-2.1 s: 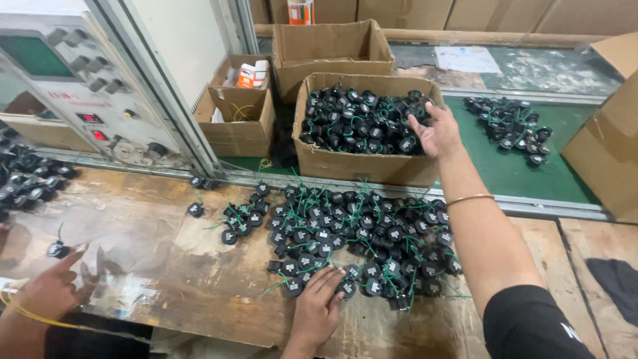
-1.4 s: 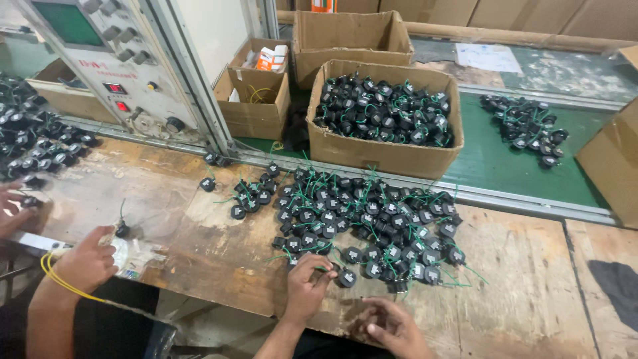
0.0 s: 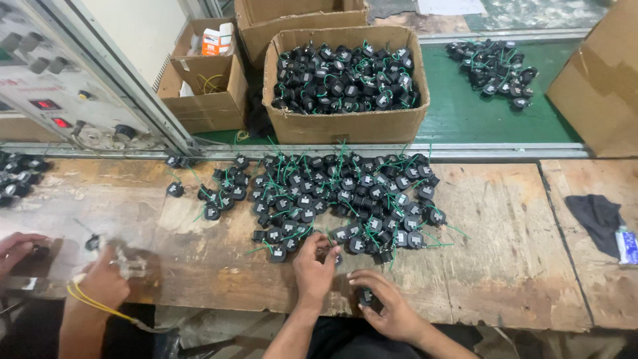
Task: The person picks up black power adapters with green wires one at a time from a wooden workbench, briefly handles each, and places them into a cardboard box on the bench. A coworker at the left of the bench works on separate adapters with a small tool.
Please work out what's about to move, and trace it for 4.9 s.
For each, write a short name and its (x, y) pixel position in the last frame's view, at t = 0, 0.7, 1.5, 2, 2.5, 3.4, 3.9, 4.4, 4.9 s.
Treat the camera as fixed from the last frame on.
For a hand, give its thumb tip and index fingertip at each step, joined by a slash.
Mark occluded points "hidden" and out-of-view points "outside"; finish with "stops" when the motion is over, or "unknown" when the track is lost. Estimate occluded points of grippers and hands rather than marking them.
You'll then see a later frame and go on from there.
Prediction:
black adapter with green wire: (328, 256) (371, 284) (381, 281) (371, 288) (388, 290) (388, 298) (395, 296) (396, 280) (392, 294)
black adapter with green wire: hidden (333, 239) (328, 251) (363, 280) hidden hidden hidden hidden hidden
black adapter with green wire: hidden hidden hidden hidden (341, 200) (372, 285) (375, 292) (379, 270) (377, 283)
black adapter with green wire: hidden hidden hidden hidden hidden (323, 231) (325, 229) (349, 286) (359, 292)
left hand: (338, 247)/(324, 234) (363, 290)/(359, 284) (329, 253)/(325, 241) (350, 282)/(356, 277) (343, 209)/(338, 195) (360, 289)/(361, 279) (315, 253)/(320, 238) (344, 265)/(344, 257) (360, 285)/(345, 276)
right hand: (363, 307)/(354, 284) (356, 293)/(356, 270) (366, 290)/(366, 268) (360, 302)/(362, 276) (365, 299)/(377, 280) (359, 297)/(365, 273) (370, 307)/(361, 286) (384, 285)/(373, 257) (363, 300)/(365, 273)

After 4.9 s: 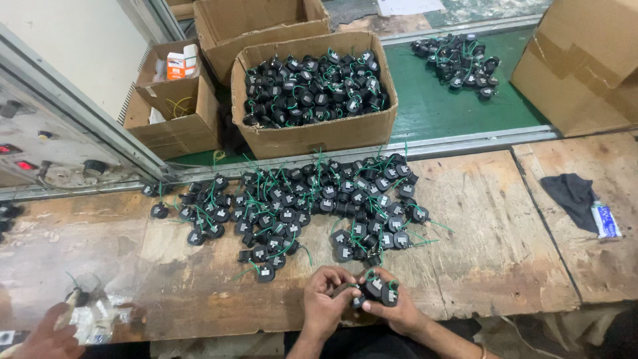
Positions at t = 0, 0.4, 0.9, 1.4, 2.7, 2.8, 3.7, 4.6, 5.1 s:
black adapter with green wire: (390, 294) (402, 282) (411, 188) hidden hidden hidden hidden hidden hidden
black adapter with green wire: (374, 285) (387, 275) (394, 180) hidden hidden hidden hidden hidden hidden
black adapter with green wire: (357, 297) (371, 289) (379, 185) hidden hidden hidden hidden hidden hidden
black adapter with green wire: hidden hidden hidden hidden (393, 206) (397, 207) (386, 120) hidden hidden
black adapter with green wire: hidden hidden hidden hidden hidden hidden hidden (328, 87) (386, 105)
left hand: (357, 290)/(341, 283) (346, 218)/(339, 219) (375, 210)/(371, 208) (384, 212)/(376, 211) (380, 187)/(382, 178) (384, 190)/(387, 185) (366, 189)/(354, 175) (374, 185)/(368, 174) (374, 181)/(363, 162)
right hand: (361, 304)/(361, 277) (384, 295)/(377, 269) (382, 199)/(385, 176) (354, 38)/(355, 20) (393, 181)/(384, 192) (398, 190)/(389, 197) (386, 132)/(389, 112) (323, 100)/(321, 71) (391, 111)/(388, 90)

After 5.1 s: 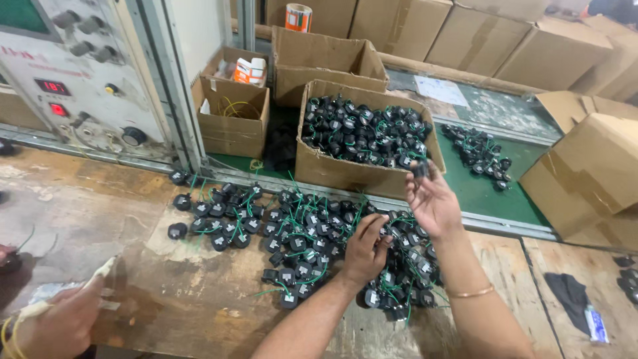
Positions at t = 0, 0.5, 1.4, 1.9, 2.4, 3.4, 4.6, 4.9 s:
black adapter with green wire: (420, 170) (405, 271) (416, 142) (377, 119) hidden hidden hidden hidden
black adapter with green wire: hidden hidden hidden hidden (392, 238) (391, 270) (392, 141) hidden
left hand: (392, 235)/(388, 214) (397, 260)/(403, 255) (389, 238)/(388, 232) (391, 240)/(390, 235) (392, 247)/(391, 230) (392, 258)/(380, 253) (385, 243)/(380, 232) (390, 250)/(390, 234)
right hand: (424, 176)/(425, 158) (402, 285)/(397, 261) (405, 140)/(410, 127) (374, 111)/(370, 106) (414, 233)/(415, 230) (389, 281)/(390, 259) (388, 134)/(387, 132) (405, 241)/(404, 237)

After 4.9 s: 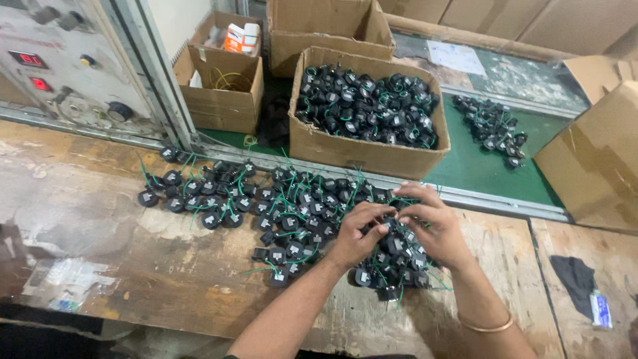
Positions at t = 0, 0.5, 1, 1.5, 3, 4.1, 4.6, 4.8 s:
black adapter with green wire: (389, 222) (385, 270) (392, 243) hidden hidden hidden hidden hidden
black adapter with green wire: hidden hidden hidden hidden (372, 324) (363, 335) (361, 317) (357, 324)
pile of black adapters: (289, 229) (289, 229) (289, 229) (289, 229) (289, 229) (289, 229) (287, 219) (325, 226)
left hand: (389, 229)/(389, 213) (387, 254)/(392, 250) (383, 233)/(376, 230) (340, 221)/(337, 216) (350, 273)/(352, 260) (371, 329)/(358, 320) (282, 232)/(259, 215) (322, 239)/(295, 219)
right hand: (404, 220)/(402, 216) (380, 281)/(388, 254) (381, 254)/(384, 231) (410, 249)/(412, 236) (353, 332)/(358, 310) (355, 348)/(358, 329) (353, 329)/(345, 296) (348, 329)/(342, 321)

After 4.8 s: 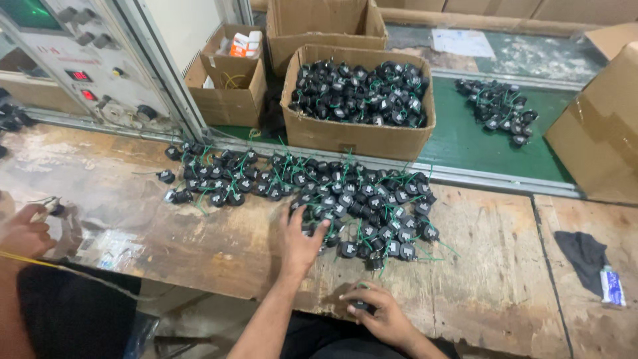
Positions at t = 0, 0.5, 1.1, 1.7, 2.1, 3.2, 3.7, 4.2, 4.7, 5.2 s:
black adapter with green wire: (359, 302) (368, 305) (365, 312) (340, 316) (347, 312) (360, 306) (359, 312) (349, 322) (360, 327) (375, 316)
black adapter with green wire: hidden hidden hidden (250, 222) (250, 222) (251, 268) (358, 295) (348, 307) hidden hidden
black adapter with green wire: hidden hidden hidden hidden hidden (280, 262) (280, 262) (280, 262) (281, 264) (256, 259)
pile of black adapters: (324, 207) (381, 238) (379, 238) (379, 238) (369, 238) (369, 230) stops
small cluster of black adapters: (214, 177) (214, 177) (223, 181) (311, 210) (320, 210) hidden hidden hidden hidden hidden
left hand: (328, 223)/(303, 206) (386, 234)/(357, 206) (216, 146)/(187, 137) (324, 204)/(305, 186) (321, 222)/(311, 205) (248, 262)/(240, 248) (362, 295)/(367, 288) (350, 313)/(336, 299) (287, 272)/(275, 259) (271, 258)/(264, 242)
right hand: (350, 307)/(344, 299) (358, 308)/(351, 299) (356, 316)/(349, 303) (335, 323)/(329, 316) (338, 320)/(331, 312) (344, 319)/(342, 296) (340, 318)/(346, 287) (334, 333)/(339, 314) (339, 341)/(351, 325) (348, 328)/(349, 301)

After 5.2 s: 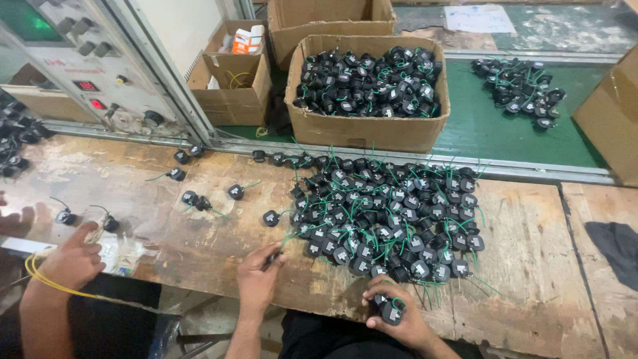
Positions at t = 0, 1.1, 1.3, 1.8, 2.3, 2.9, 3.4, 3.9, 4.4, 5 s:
black adapter with green wire: (392, 312) (382, 324) (393, 319) (405, 302) (409, 304) (407, 310) (410, 296) (411, 301) (413, 310) (396, 304)
black adapter with green wire: (271, 257) (360, 315) (372, 317) (391, 294) (397, 292) (392, 299) (399, 284) (400, 286) (403, 292) (379, 288)
black adapter with green wire: hidden (311, 250) (311, 250) (309, 258) (378, 304) (372, 312) (382, 295) (382, 301) (380, 315) (359, 315)
black adapter with green wire: (271, 217) (271, 217) (271, 217) (271, 217) (271, 217) (271, 217) (255, 248) (376, 288) (378, 296) (358, 293)
black adapter with green wire: hidden hidden hidden hidden (301, 235) (301, 235) (301, 235) (301, 235) (301, 235) (286, 247)
left hand: (285, 256)/(278, 240) (361, 301)/(346, 295) (309, 276)/(309, 266) (307, 268)/(312, 259) (378, 287)/(382, 281) (331, 277)/(327, 271) (265, 247)/(267, 238) (387, 288)/(390, 278) (380, 304)/(366, 297) (280, 246)/(279, 235)
right hand: (365, 325)/(365, 297) (360, 328)/(360, 304) (367, 337)/(364, 307) (395, 312)/(385, 285) (392, 309)/(387, 280) (385, 320)/(379, 295) (400, 294)/(386, 269) (388, 305)/(389, 268) (388, 318)/(390, 289) (384, 312)/(368, 269)

